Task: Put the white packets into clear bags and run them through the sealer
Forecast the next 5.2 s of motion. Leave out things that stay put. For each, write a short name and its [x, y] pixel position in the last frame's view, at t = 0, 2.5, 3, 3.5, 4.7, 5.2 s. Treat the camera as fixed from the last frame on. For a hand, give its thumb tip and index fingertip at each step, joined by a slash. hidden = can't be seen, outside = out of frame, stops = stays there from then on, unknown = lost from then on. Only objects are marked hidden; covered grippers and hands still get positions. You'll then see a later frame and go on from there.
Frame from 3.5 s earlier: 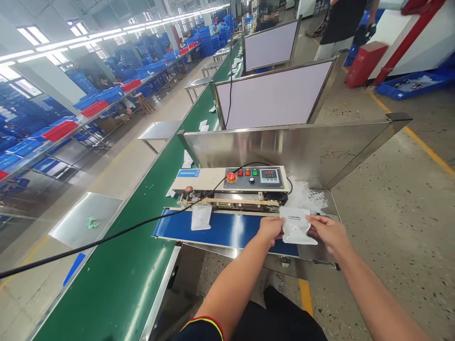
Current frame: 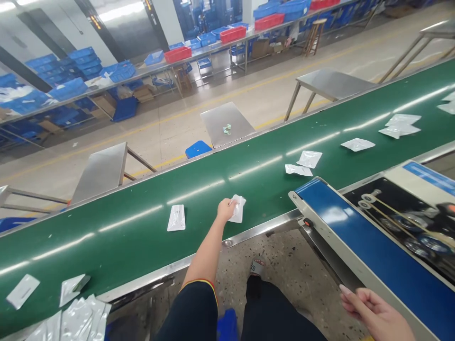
white packet in clear bag: [237, 208] outside [309, 167] stops
white packet in clear bag: [176, 218] hidden hidden hidden [428, 224] [428, 224]
white packet in clear bag: hidden outside outside outside [254, 192] [262, 193]
left hand: [239, 201]/[237, 207] outside outside outside [243, 193]/[235, 191] [254, 192]/[254, 192]
right hand: [338, 288]/[357, 306] outside outside outside unknown

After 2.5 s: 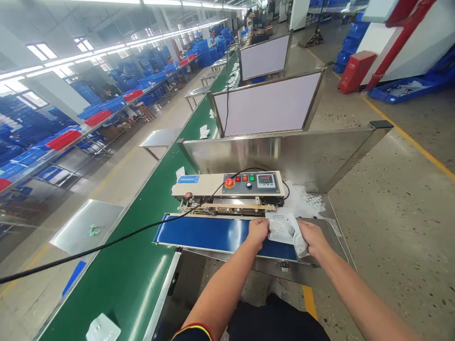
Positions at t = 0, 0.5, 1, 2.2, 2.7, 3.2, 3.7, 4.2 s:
white packet in clear bag: [281, 228] [159, 222] [159, 222] [159, 222] [159, 222] [159, 222] hidden hidden
white packet in clear bag: [300, 242] [277, 235] [291, 229] [134, 259] stops
white packet in clear bag: [103, 330] [103, 330] [103, 330] [105, 304] [115, 295] [122, 340] [274, 244] [281, 225]
left hand: [273, 216]/[270, 225] [274, 237]/[274, 233] [288, 218]/[284, 224] [133, 292]/[128, 298] [147, 274]/[150, 273] [211, 264]/[219, 260] [275, 227]/[275, 235] [277, 217]/[274, 220]
right hand: [288, 222]/[291, 223] [291, 228]/[291, 233] [304, 221]/[305, 226] unknown

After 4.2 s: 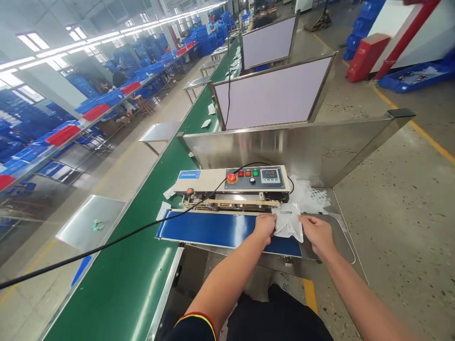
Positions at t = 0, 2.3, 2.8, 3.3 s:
white packet in clear bag: [288, 224] [131, 251] stops
white packet in clear bag: hidden outside outside [145, 319]
white packet in clear bag: hidden outside outside [138, 315]
left hand: [280, 213]/[277, 215] outside outside [133, 312]/[141, 318]

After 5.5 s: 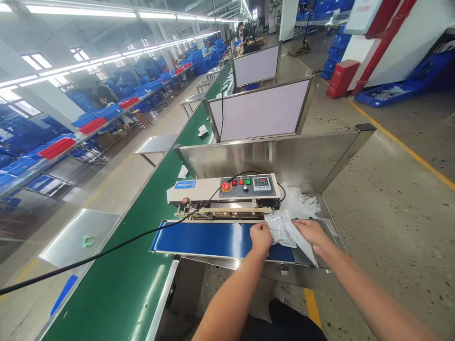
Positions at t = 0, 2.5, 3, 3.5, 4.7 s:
white packet in clear bag: [281, 227] [148, 241] [148, 241] [148, 241] hidden
white packet in clear bag: [304, 244] [219, 234] stops
white packet in clear bag: outside outside [140, 314] outside [262, 254]
white packet in clear bag: hidden hidden hidden outside [266, 269]
left hand: [269, 220]/[269, 231] [153, 317]/[150, 312] [128, 336]/[134, 325] outside [253, 236]/[260, 242]

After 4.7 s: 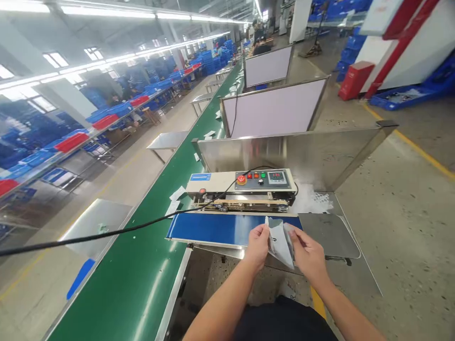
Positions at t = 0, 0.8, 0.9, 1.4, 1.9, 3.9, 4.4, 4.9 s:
white packet in clear bag: [279, 241] [300, 224] [298, 224] [273, 224] [181, 220] [181, 220] [181, 220] hidden
white packet in clear bag: [286, 252] [327, 239] [326, 238] [310, 234] [302, 228] [174, 226] stops
white packet in clear bag: hidden hidden hidden hidden hidden [136, 314] [213, 272] [302, 232]
left hand: [270, 223]/[275, 231] [295, 210]/[292, 221] [294, 210]/[290, 220] [269, 216]/[263, 215] [294, 220]/[296, 230] [147, 309]/[151, 303] [216, 264]/[220, 262] [295, 223]/[293, 227]
right hand: [291, 230]/[285, 228] [311, 217]/[313, 221] [309, 217]/[311, 220] [302, 210]/[303, 219] [310, 224]/[310, 226] unknown

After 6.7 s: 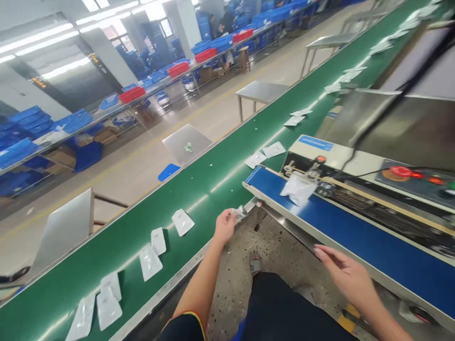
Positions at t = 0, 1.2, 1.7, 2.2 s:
white packet in clear bag: [240, 213] [440, 261] [369, 226] [369, 226]
white packet in clear bag: [183, 223] [183, 223] [183, 223] [223, 193]
left hand: [237, 210]/[238, 213] [422, 237]/[417, 247] unknown
right hand: [315, 249]/[314, 248] outside/[446, 255] unknown

